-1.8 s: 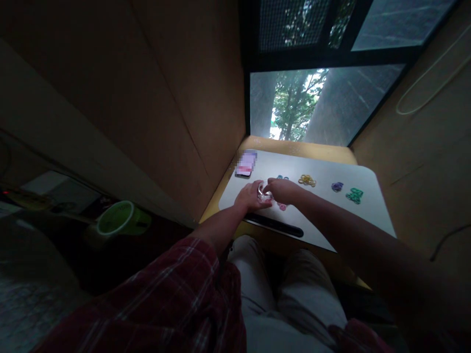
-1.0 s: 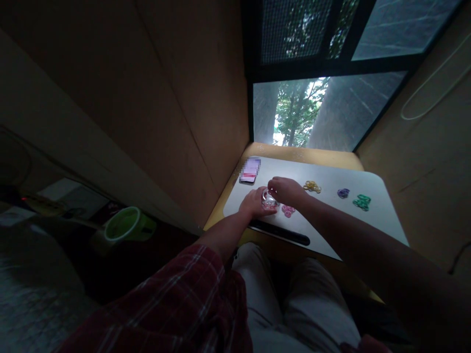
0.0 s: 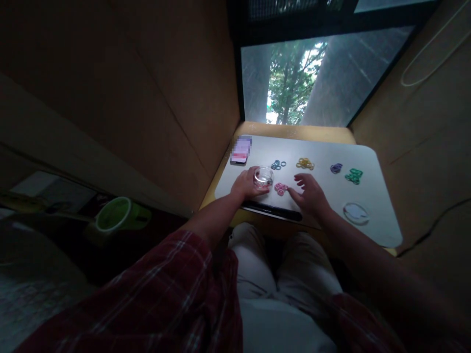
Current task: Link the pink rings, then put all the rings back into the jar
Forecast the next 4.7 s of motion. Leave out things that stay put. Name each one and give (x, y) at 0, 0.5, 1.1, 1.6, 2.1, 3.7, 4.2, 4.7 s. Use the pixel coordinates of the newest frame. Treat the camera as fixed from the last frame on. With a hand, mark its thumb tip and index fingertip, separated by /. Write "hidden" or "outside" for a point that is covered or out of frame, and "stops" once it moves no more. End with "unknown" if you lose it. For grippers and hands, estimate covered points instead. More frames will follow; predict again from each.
bunch of pink rings: (280, 188) (280, 188) (280, 186) (279, 182) (279, 183) hidden (307, 181) (299, 174)
right hand: (290, 188)/(293, 176) (280, 198)/(289, 177) (275, 187)/(274, 182) (278, 180)/(282, 185) (278, 180)/(282, 186) (304, 162)/(300, 175) (311, 160)/(308, 172) (299, 152)/(299, 166)

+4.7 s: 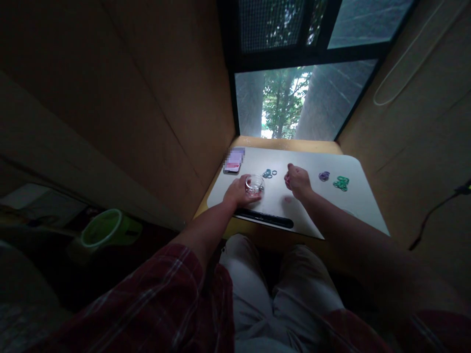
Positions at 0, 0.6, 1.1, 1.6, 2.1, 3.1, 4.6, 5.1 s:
bunch of pink rings: (288, 180) (257, 169) (255, 173) (254, 173) hidden hidden hidden (258, 176)
right hand: (287, 160)/(288, 173) (251, 152)/(257, 164) (254, 152)/(258, 163) (250, 156)/(254, 168) (252, 161)/(258, 170) (247, 164)/(251, 173) (259, 168)/(257, 172) (258, 179)/(254, 179)

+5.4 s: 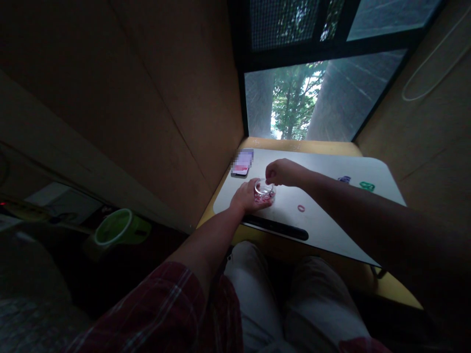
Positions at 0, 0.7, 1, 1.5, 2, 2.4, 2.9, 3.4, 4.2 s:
bunch of pink rings: (269, 178) (266, 182) (264, 199) stops
right hand: (268, 183)/(268, 182) (267, 183)/(263, 183) (269, 186)/(265, 188) (268, 182)/(263, 182) (266, 183)/(262, 184) (265, 183)/(265, 179) (318, 219)/(313, 210) (300, 209)/(299, 203) (294, 207)/(294, 209)

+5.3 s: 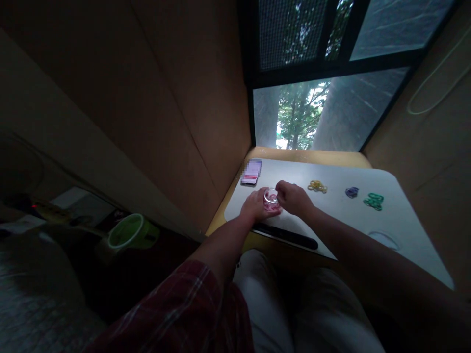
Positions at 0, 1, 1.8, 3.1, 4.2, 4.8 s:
bunch of blue rings: hidden (282, 191) (286, 199) (288, 207) hidden hidden
right hand: (280, 194)/(277, 192) (280, 186)/(283, 191) (284, 194)/(291, 200) (286, 206)/(291, 210) (311, 162)/(312, 177) unknown

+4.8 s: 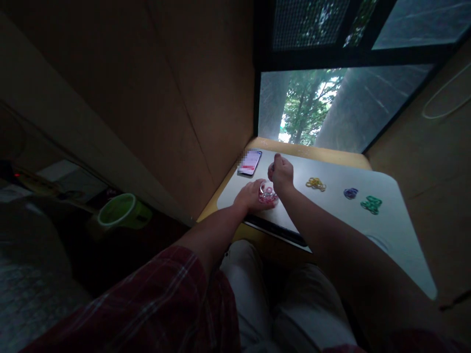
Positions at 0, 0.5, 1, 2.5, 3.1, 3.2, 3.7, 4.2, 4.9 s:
clear plastic jar: (268, 193) (267, 194) (266, 195) (264, 194) (262, 201) (262, 199) stops

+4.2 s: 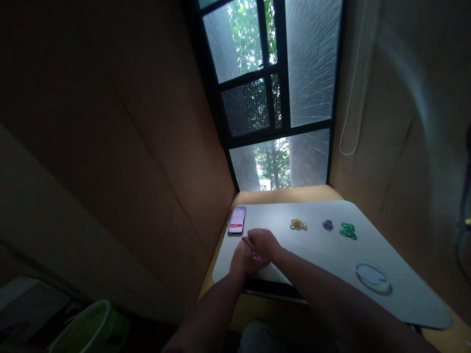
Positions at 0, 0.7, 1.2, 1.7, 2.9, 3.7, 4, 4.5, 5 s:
clear plastic jar: (257, 255) (255, 253) (261, 248) stops
single blue ring: (291, 254) (291, 254) (291, 254) (291, 254) (292, 240) (255, 238) hidden hidden hidden
right hand: (245, 238)/(250, 242) (248, 239)/(252, 240) (279, 250)/(283, 236) (293, 253)/(294, 249) (301, 250)/(301, 248) (260, 238)/(257, 238) (269, 231)/(267, 233) (298, 232)/(301, 214) (290, 224)/(293, 224)

